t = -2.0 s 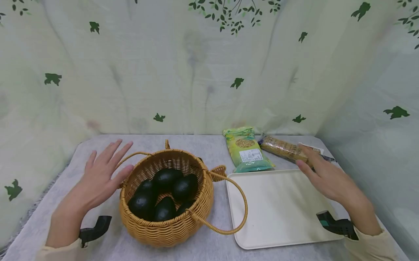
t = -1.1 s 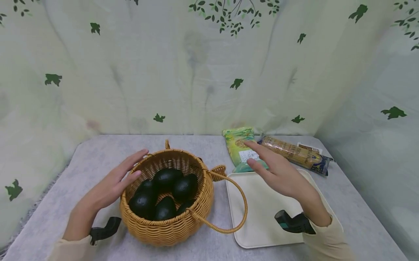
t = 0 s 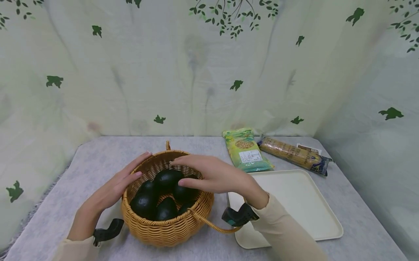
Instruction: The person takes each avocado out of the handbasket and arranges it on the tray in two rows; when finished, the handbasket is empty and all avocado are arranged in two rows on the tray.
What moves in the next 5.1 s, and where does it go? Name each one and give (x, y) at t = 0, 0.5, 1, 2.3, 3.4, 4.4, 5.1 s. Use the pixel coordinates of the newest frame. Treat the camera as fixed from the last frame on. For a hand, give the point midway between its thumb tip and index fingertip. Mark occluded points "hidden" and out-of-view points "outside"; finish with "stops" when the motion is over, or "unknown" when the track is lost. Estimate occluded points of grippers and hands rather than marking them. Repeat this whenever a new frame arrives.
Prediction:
dark green avocado: (143, 205) (143, 205) (143, 205) (145, 205) (150, 201) (162, 189) (172, 185)
right hand: (169, 174) (152, 184) (139, 192) (137, 205) (144, 197) (160, 183) (169, 180)

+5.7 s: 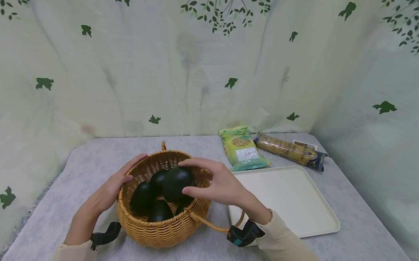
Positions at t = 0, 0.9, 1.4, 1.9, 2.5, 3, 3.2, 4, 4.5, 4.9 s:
dark green avocado: (177, 183) (195, 175) (207, 167) (220, 160) (231, 156) (239, 156) (240, 155) (244, 161) (244, 167) (244, 173)
right hand: (175, 177) (193, 170) (205, 161) (217, 155) (228, 150) (234, 149) (235, 149) (237, 154) (237, 159) (235, 165)

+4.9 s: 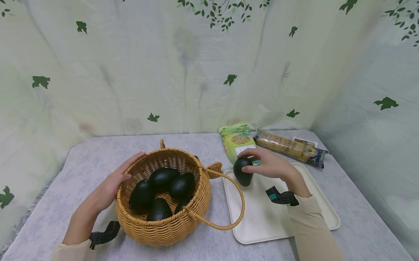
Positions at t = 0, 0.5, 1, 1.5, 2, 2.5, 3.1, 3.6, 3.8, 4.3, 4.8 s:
right hand: (234, 163) (236, 166) (238, 169) (238, 169) (237, 164) (234, 158) (226, 151) (215, 152) (210, 152) (200, 148) (184, 148)

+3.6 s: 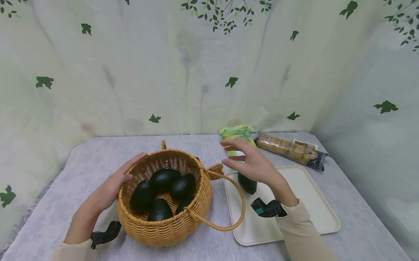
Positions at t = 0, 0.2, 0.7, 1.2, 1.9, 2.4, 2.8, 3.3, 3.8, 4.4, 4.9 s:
right hand: (216, 153) (212, 153) (201, 150) (186, 149) (162, 164) (151, 174) (145, 179) (140, 181) (137, 185) (138, 190) (140, 195)

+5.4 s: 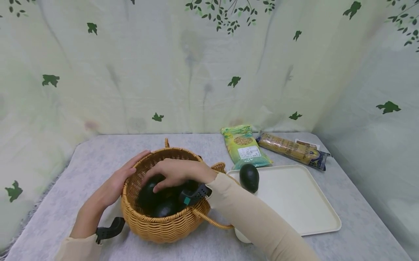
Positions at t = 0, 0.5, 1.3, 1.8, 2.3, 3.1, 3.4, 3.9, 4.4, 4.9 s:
dark green avocado: (150, 194) (148, 192) (151, 189) (159, 184) (169, 179) (179, 171) (182, 171) (188, 169) (201, 169) (206, 167)
right hand: (142, 188) (140, 186) (146, 182) (156, 176) (166, 171) (177, 162) (180, 162) (188, 158) (202, 160) (206, 158)

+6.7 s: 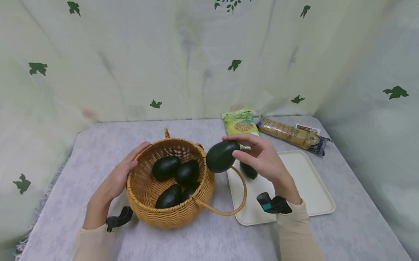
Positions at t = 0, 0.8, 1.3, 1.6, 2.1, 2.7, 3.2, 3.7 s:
dark green avocado: (222, 156) (231, 154) (244, 153) (256, 153) (265, 155) (271, 158) (270, 163) (269, 164)
right hand: (224, 146) (233, 145) (247, 144) (256, 143) (262, 144) (265, 147) (262, 151) (259, 149)

